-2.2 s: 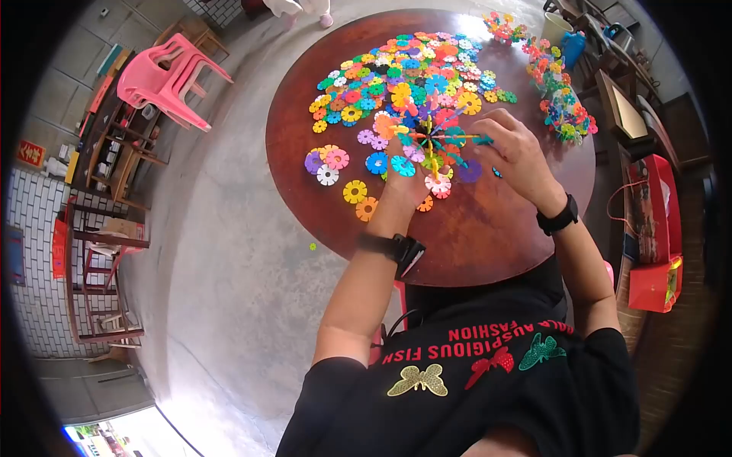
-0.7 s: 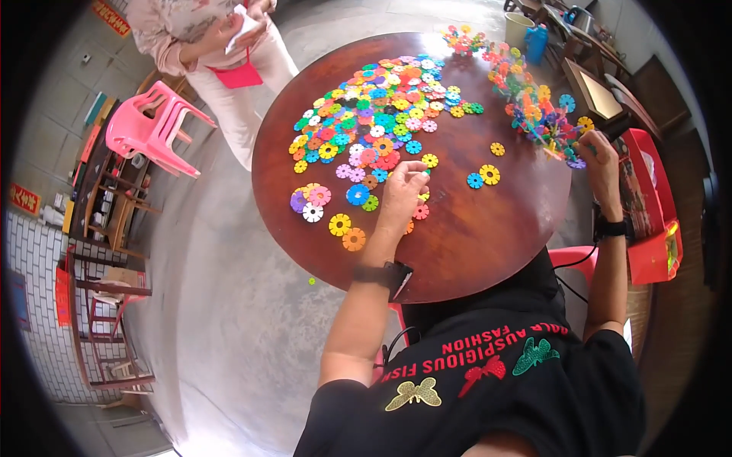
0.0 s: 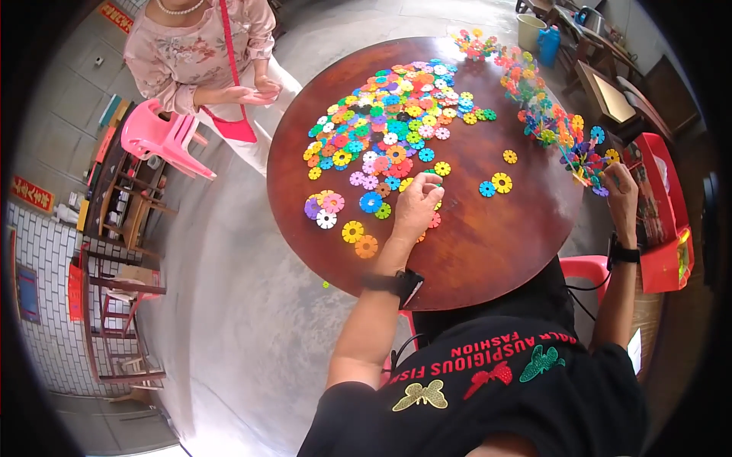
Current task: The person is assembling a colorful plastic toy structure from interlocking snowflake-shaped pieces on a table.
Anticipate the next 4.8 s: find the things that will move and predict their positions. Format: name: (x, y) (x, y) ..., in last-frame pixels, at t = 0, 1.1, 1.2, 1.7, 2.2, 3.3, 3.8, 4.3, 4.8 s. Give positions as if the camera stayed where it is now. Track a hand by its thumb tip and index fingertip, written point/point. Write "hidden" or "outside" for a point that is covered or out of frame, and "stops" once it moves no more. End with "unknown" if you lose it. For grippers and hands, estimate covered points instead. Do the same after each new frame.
assembled multicolor snowflake structure: (588, 158) (431, 47) (425, 42) (427, 37) (430, 39) stops
pile of loose colorful snowflake discs: (387, 118) (387, 118) (387, 118) (387, 118) (387, 118) (380, 120) (370, 123) (377, 132) (376, 132)
left hand: (441, 190)/(438, 182) (442, 195)/(437, 183) (441, 196)/(437, 182) (432, 197)/(427, 182) (434, 199)/(430, 183) (439, 193)/(440, 180) (431, 185)/(430, 176) (430, 182)/(430, 176) (425, 178)/(424, 171)
right hand: (604, 175)/(609, 176) (455, 46)/(456, 44) (445, 40)/(446, 38) (439, 32)/(443, 30) (438, 40)/(444, 37) (416, 79)/(425, 70) (381, 109)/(397, 99) (454, 107)/(466, 95) (410, 109)/(411, 104)

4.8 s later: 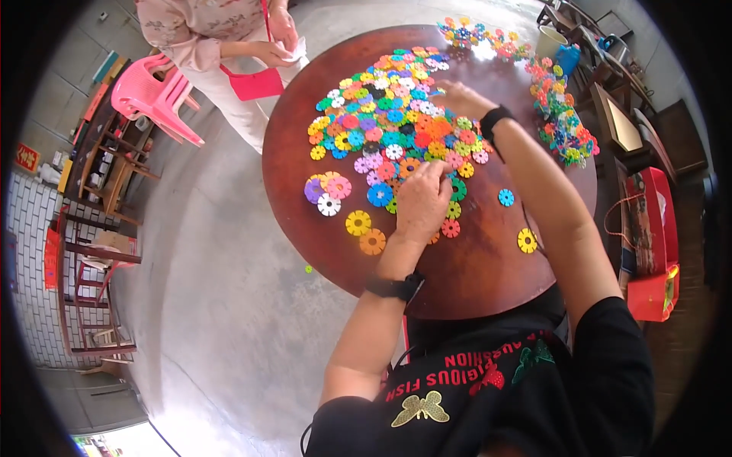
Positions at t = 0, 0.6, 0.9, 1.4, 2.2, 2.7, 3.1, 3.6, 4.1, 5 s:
large yellow snowflake disc: (527, 240) (527, 240) (527, 240) (520, 212) (505, 186) (512, 187) (515, 195) (507, 201) (429, 192) (485, 190)
pile of loose colorful snowflake discs: (395, 118) (403, 126) (405, 127) (405, 127) (405, 127) (412, 120) (409, 116) (406, 111) (409, 115) (408, 118)
left hand: (448, 179)/(448, 170) (472, 237)/(469, 234) (461, 223)/(459, 213) (461, 223)/(459, 213) (473, 250)/(473, 235) (449, 228)/(415, 179) (439, 200)/(397, 163) (410, 141)/(373, 114) (363, 128)/(324, 126) (343, 190)/(321, 169)
right hand: (435, 100)/(435, 95) (474, 131)/(472, 124) (534, 205)/(521, 166) (524, 220)/(529, 177) (503, 196)/(506, 174) (503, 195)/(510, 172) (507, 204)/(512, 180) (501, 214)/(500, 207) (428, 202)/(410, 193) (479, 191)/(479, 187)

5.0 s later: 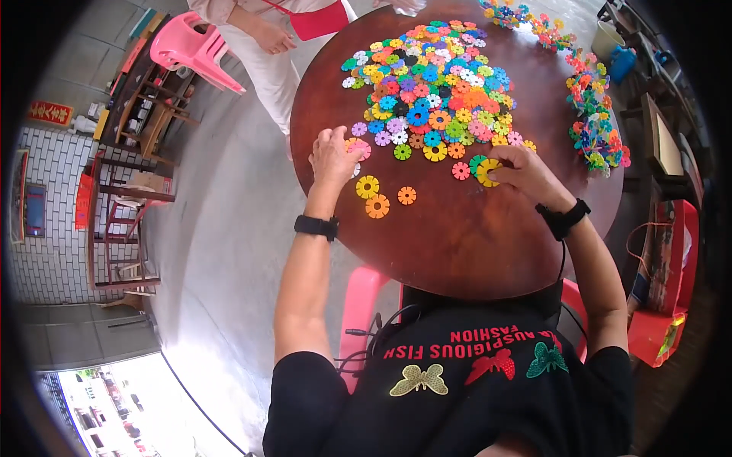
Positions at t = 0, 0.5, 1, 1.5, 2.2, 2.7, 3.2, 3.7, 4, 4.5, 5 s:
large yellow snowflake disc: (489, 173) (416, 199) (327, 144) hidden hidden (327, 146) (327, 146) (327, 146) (327, 146) hidden hidden
small orange snowflake disc: (406, 195) (406, 195) (406, 195) (406, 195) (406, 195) (406, 195) (406, 195) (406, 195) (410, 186) (489, 169) (491, 169)
left hand: (364, 152)/(346, 130) (412, 191)/(414, 180) (324, 138)/(321, 132) (363, 132)/(356, 122) (383, 94)/(365, 83) (388, 160)/(373, 136) (414, 141)/(395, 116) (349, 190)/(349, 178) (379, 216)/(378, 190) (373, 183)/(350, 140) (370, 151)/(362, 131)
right hand: (491, 172)/(492, 168) (453, 209)/(450, 190) (489, 227)/(484, 205) (486, 233)/(480, 211) (494, 242)/(487, 217) (493, 241)/(483, 214) (470, 188)/(458, 157) (447, 237)/(425, 211) (434, 224)/(416, 189) (500, 218)/(491, 174) (533, 228)/(529, 185)

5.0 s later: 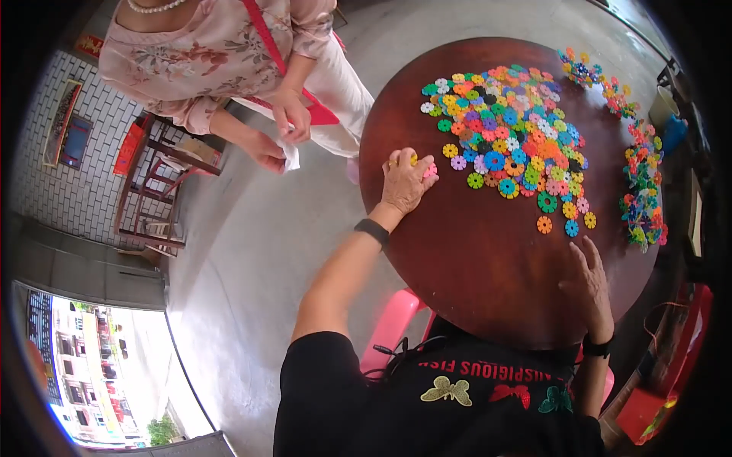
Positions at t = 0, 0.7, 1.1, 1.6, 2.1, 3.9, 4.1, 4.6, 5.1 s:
large green snowflake disc: (547, 202) (547, 202) (547, 202) (547, 202) (547, 202) (547, 202) (547, 202) (559, 211) (536, 193)
large pink snowflake disc: (429, 170) (419, 155) (420, 160) (421, 157) hidden (449, 170) stops
left hand: (434, 180)/(431, 159) (431, 177)/(411, 138) (427, 167)/(418, 151) (419, 157)/(417, 144) (427, 147)/(428, 138) (457, 243)/(465, 231) (464, 238)/(470, 223) (491, 233)/(489, 213) (490, 240)/(486, 214)
right hand: (567, 288)/(573, 247) (587, 285)/(595, 246) (589, 286)/(598, 249) (591, 282)/(600, 245) (530, 217)/(518, 197) (544, 205)/(553, 191) (544, 209)/(552, 192) (552, 207)/(557, 191) (535, 182)/(533, 176)

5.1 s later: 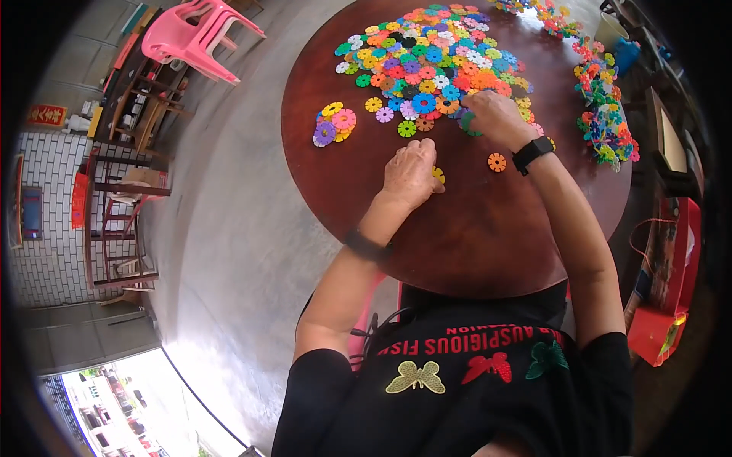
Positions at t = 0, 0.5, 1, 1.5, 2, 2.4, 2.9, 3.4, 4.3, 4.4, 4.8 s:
large green snowflake disc: (470, 123) (473, 124) (497, 141) (515, 172) (526, 177) (524, 182) (524, 163) (526, 161) (493, 179) (489, 180) (487, 187)
large blue snowflake disc: hidden hidden (326, 116) (326, 117) (311, 120) (417, 144) (379, 108) (474, 158) (473, 177) stops
large purple snowflake disc: (325, 133) (338, 133) (352, 133) stops
large purple snowflake disc: (472, 126) (479, 133) (486, 140) (504, 177) stops
left hand: (439, 188)/(427, 161) (376, 131)/(353, 114) (355, 139)/(344, 120) (329, 126)/(314, 112) (323, 123)/(310, 112) (420, 150)/(410, 131) (381, 105)/(385, 104) (468, 150)/(477, 135) (491, 190)/(480, 162) (494, 191)/(481, 165) (497, 198)/(482, 171)
right hand: (476, 116)/(472, 110) (480, 117)/(478, 111) (503, 139)/(505, 127) (520, 177)/(521, 165) (527, 180)/(527, 170) (525, 179)/(525, 171) (525, 165)/(528, 158) (526, 159)/(524, 149) (500, 178)/(497, 172) (502, 178)/(499, 172) (502, 188)/(501, 179)

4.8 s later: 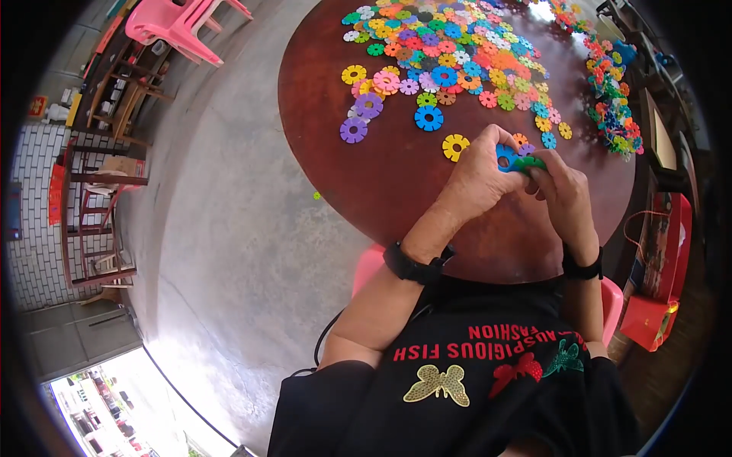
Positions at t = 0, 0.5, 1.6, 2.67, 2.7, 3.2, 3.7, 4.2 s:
large green snowflake disc: (527, 165) (531, 173) (519, 173) (510, 165) (510, 166) (512, 169) (407, 85) (435, 86)
large blue snowflake disc: (506, 159) (513, 169) (501, 166) (493, 161) (494, 160) (500, 164) (394, 101) (423, 107)
large yellow snowflake disc: (455, 147) (455, 147) (455, 147) (455, 147) (455, 147) (455, 147) (455, 147) (485, 137)
left hand: (529, 179)/(513, 150) (530, 191)/(517, 164) (525, 191)/(509, 171) (517, 181)/(506, 161) (516, 180)/(504, 161) (523, 180)/(508, 166) (406, 99)/(397, 85) (420, 98)/(425, 89)
right hand: (534, 168)/(533, 159) (540, 177)/(541, 173) (529, 178)/(531, 175) (515, 174)/(526, 174) (515, 173)/(526, 174) (519, 174)/(529, 174) (488, 133)/(480, 116) (490, 141)/(495, 131)

